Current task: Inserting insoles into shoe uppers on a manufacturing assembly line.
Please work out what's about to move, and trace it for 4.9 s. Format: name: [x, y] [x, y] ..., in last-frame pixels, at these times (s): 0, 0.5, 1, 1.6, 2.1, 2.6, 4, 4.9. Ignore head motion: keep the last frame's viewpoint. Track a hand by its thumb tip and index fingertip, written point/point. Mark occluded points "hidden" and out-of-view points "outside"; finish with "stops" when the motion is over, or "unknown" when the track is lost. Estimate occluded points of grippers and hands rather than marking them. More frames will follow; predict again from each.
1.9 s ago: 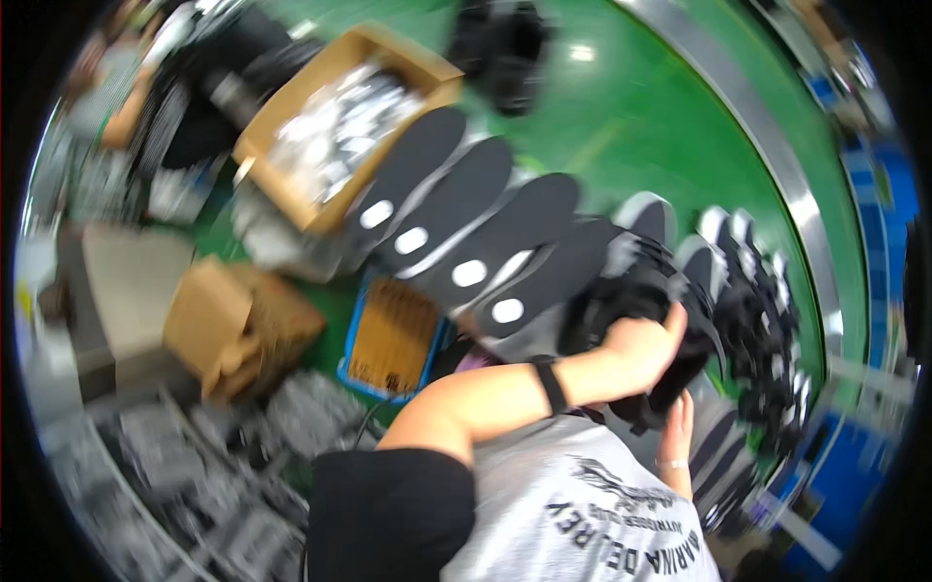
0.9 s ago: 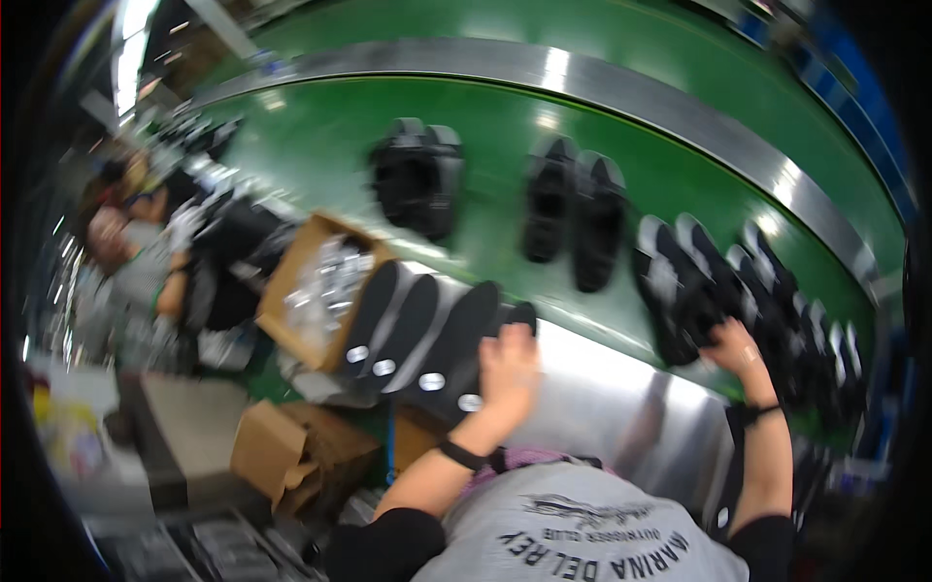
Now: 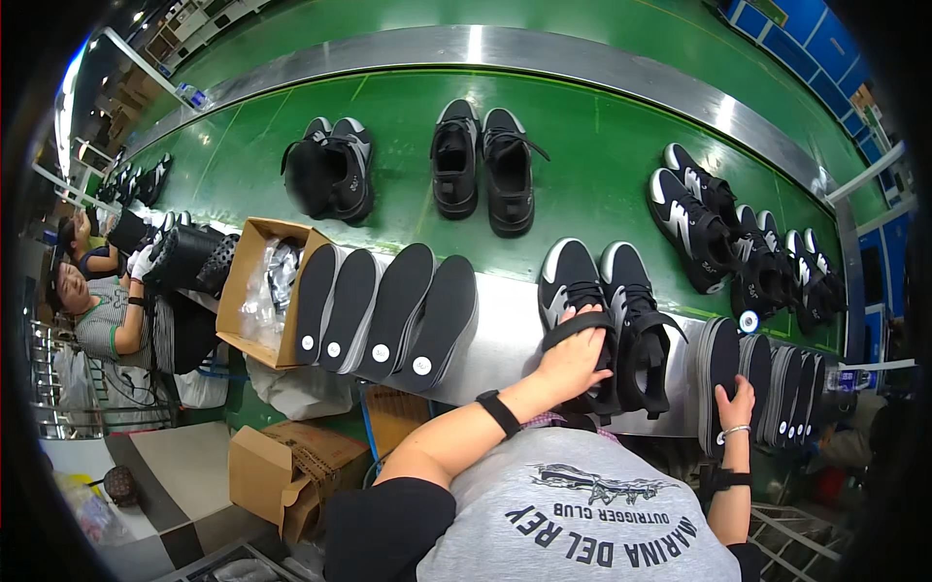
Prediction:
black and grey sneaker, left foot: [574, 308] [572, 316] [577, 309] [571, 311] [551, 323] [556, 321] [555, 328] [556, 316]
black insole with white sticker: [724, 375] [722, 375] [614, 359] [599, 361] [602, 369] [594, 373] [571, 366] hidden
left hand: [604, 370]/[602, 323] [603, 357]/[609, 342] [597, 307]/[597, 308] [598, 318]/[602, 312] [598, 316]/[602, 312] [601, 303]/[601, 303] [563, 309]/[572, 307] [624, 350]/[635, 309]
right hand: [719, 392]/[735, 378] [711, 398]/[737, 376] [636, 410]/[641, 406] [590, 392]/[598, 392] [628, 392]/[637, 390] [619, 394]/[629, 377] [562, 413]/[573, 390] [744, 405]/[759, 403]

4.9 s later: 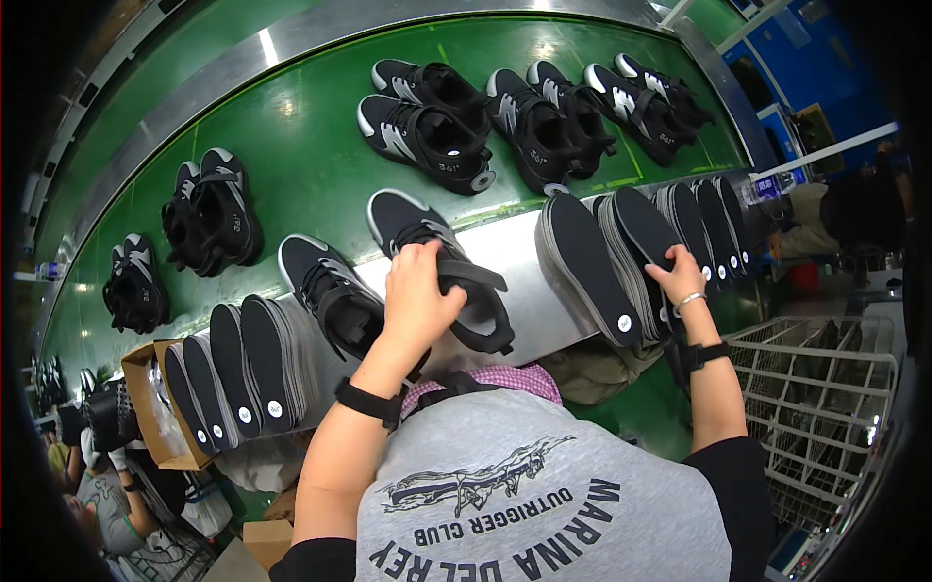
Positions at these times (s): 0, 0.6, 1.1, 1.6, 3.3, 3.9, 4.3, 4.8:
black and grey sneaker, left foot: [335, 298] [335, 298] [335, 298] [335, 298] [247, 183] [205, 207] stops
black and grey sneaker, right foot: [441, 268] [433, 272] [439, 269] [443, 265] [321, 184] [248, 193] stops
black and grey sneaker with round tag: [424, 143] [424, 143] [424, 143] [424, 143] [424, 143] [424, 143] [362, 143] [379, 160]
black insole with white sticker: [651, 237] [512, 304] [492, 280] [481, 270] hidden [321, 216] stops
left hand: [449, 288]/[436, 241] [436, 261]/[428, 244] [435, 256]/[428, 245] [442, 255]/[434, 244] [286, 199]/[275, 175] [406, 307]/[388, 280] stops
right hand: [650, 267]/[668, 257] [499, 309]/[507, 306] [541, 317]/[543, 293] [506, 297]/[498, 289] [467, 300]/[459, 283] [474, 205]/[464, 171] [425, 197]/[413, 183] [427, 211]/[437, 197]

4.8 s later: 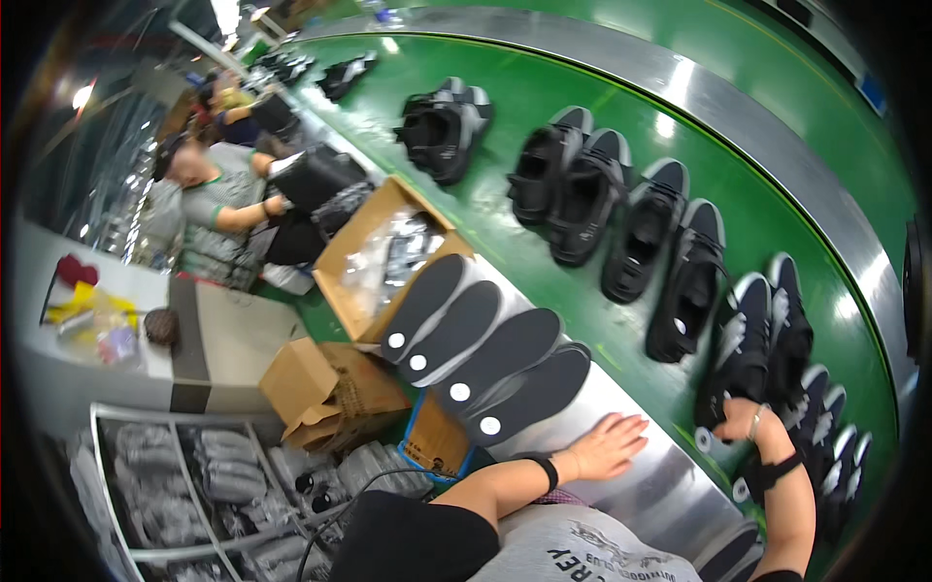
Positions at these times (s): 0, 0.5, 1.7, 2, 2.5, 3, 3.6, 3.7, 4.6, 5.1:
black and grey sneaker with round tag: [737, 354] [717, 327] [706, 328] [702, 324] [699, 320] [690, 275] stops
black and grey sneaker, right foot: [786, 327] [764, 300] [752, 320] stops
black and grey sneaker with round tag: [801, 419] [801, 419] [801, 419] [801, 419] [801, 419] [801, 419] [756, 382] [754, 367] [751, 357] [751, 357]
black and grey sneaker, right foot: [826, 432] [826, 432] [826, 432] [826, 432] [826, 432] [826, 432] [826, 432] [826, 432] [724, 448] [688, 488]
left hand: [626, 462]/[643, 437] [602, 443]/[616, 419] [610, 455]/[626, 432] [609, 456]/[625, 432] [607, 453]/[623, 429] [606, 454]/[623, 429] [607, 456]/[626, 431] [608, 456]/[626, 432] [633, 463]/[646, 439] [678, 520]/[709, 502]
right hand: [716, 430]/[727, 424] [761, 375]/[770, 359] [685, 416]/[694, 394] [676, 405]/[685, 389] [672, 395]/[699, 360] [723, 421]/[742, 405] [728, 442]/[726, 436] [728, 420]/[726, 414] [734, 499]/[750, 483] [680, 530]/[705, 513]

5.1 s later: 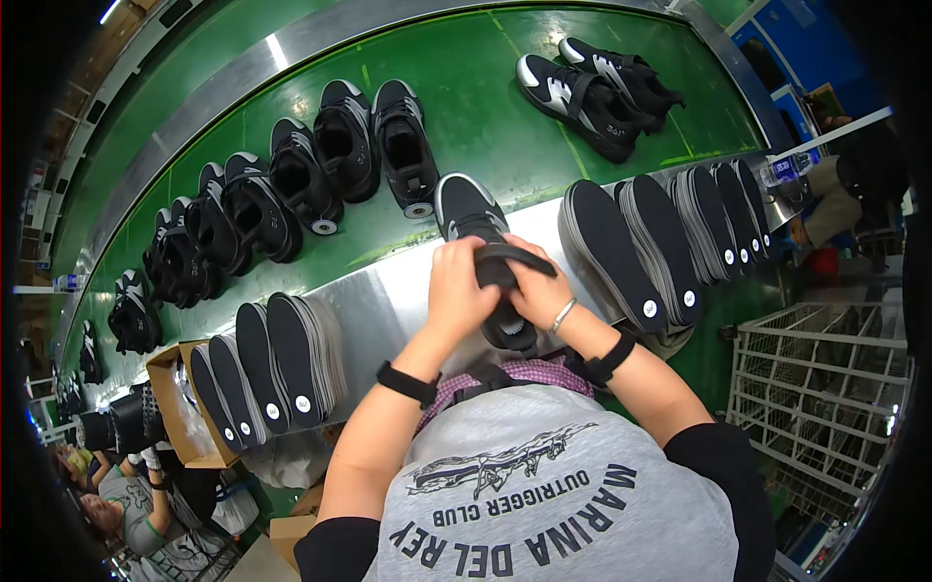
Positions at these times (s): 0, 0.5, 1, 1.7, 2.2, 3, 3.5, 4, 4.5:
black and grey sneaker with round tag: [405, 148] [405, 148] [405, 148] [405, 148] [405, 148] [388, 191] [437, 295] [396, 287] [396, 287]
black and grey sneaker, right foot: [485, 259] [497, 272] [505, 267] [500, 269] [512, 265] [494, 269] [490, 290] stops
left hand: [485, 284]/[476, 244] [484, 251]/[476, 251] [488, 248]/[480, 244] [227, 353]/[226, 352] [212, 426]/[198, 430] [389, 227]/[392, 213] [470, 398]/[432, 387] [495, 524]/[496, 523] [548, 547]/[554, 543]
right hand: [512, 284]/[505, 251] [507, 240]/[501, 245] [522, 235]/[517, 233] [567, 297]/[567, 281] [563, 282]/[562, 264] [537, 290]/[540, 272] [557, 268]/[564, 254] [517, 456]/[511, 446] [529, 455]/[527, 446]

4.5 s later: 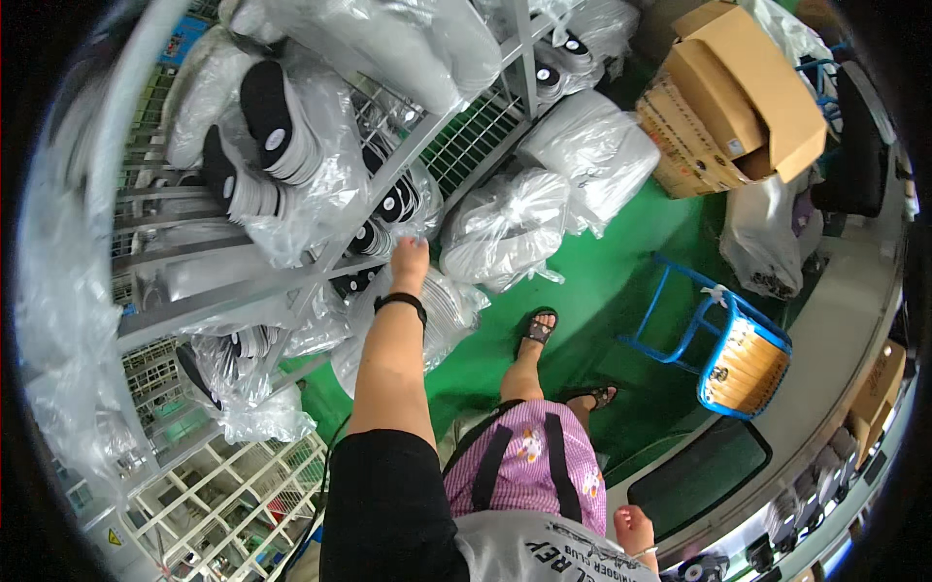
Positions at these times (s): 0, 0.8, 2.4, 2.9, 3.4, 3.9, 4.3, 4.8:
black and grey sneaker, right foot: outside outside outside outside outside [689, 571] [686, 573] [684, 579]
black insole with white sticker: [387, 186] [380, 186] outside outside outside outside outside [664, 574]
left hand: [429, 237]/[420, 241] [407, 221]/[379, 211] outside outside outside outside outside outside
right hand: [619, 515]/[621, 513] [610, 484]/[609, 485] outside outside outside [671, 564]/[667, 558] [668, 567]/[663, 562] outside/[656, 573]

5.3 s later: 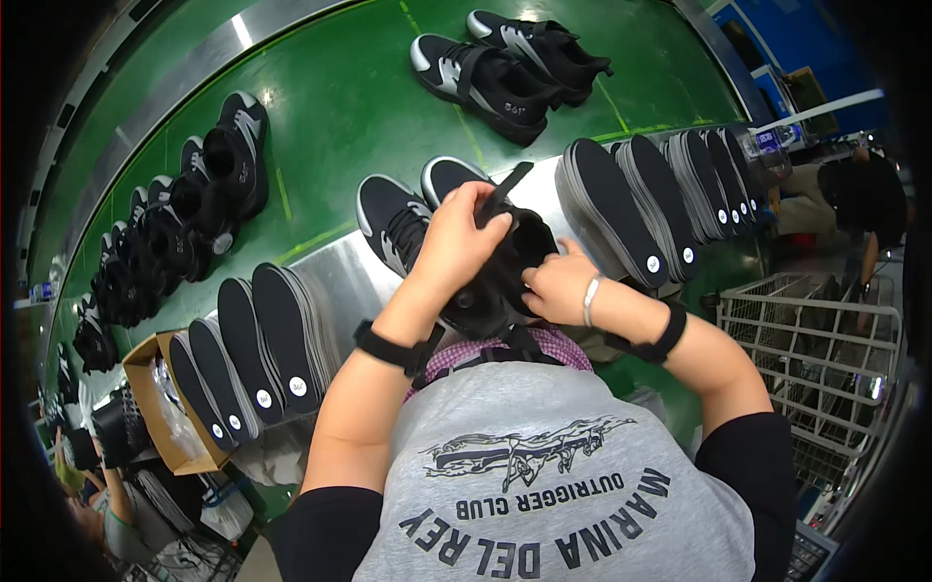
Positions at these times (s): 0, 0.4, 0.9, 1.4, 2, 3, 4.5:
black and grey sneaker with round tag: [411, 240] [432, 246] [428, 248] [433, 247] [323, 147] stops
black and grey sneaker, right foot: [489, 226] [505, 227] [498, 231] [493, 216] [383, 117] stops
black and grey sneaker, left foot: [482, 89] [482, 89] [482, 89] [482, 89] [482, 89] [482, 98] [472, 233]
black and grey sneaker, right foot: [539, 52] [539, 52] [539, 52] [539, 52] [539, 52] [531, 78] [560, 224]
left hand: [502, 217]/[492, 195] [440, 296]/[416, 273] [470, 272]/[468, 246] [441, 215]/[445, 221] [385, 273]/[368, 262] [448, 256]/[429, 241] [547, 220]/[535, 191]
right hand: [533, 306]/[535, 287] [483, 333]/[483, 320] [538, 293]/[539, 287] [481, 284]/[515, 284] [421, 128]/[423, 122] [523, 114]/[541, 109] [574, 222]/[566, 193]

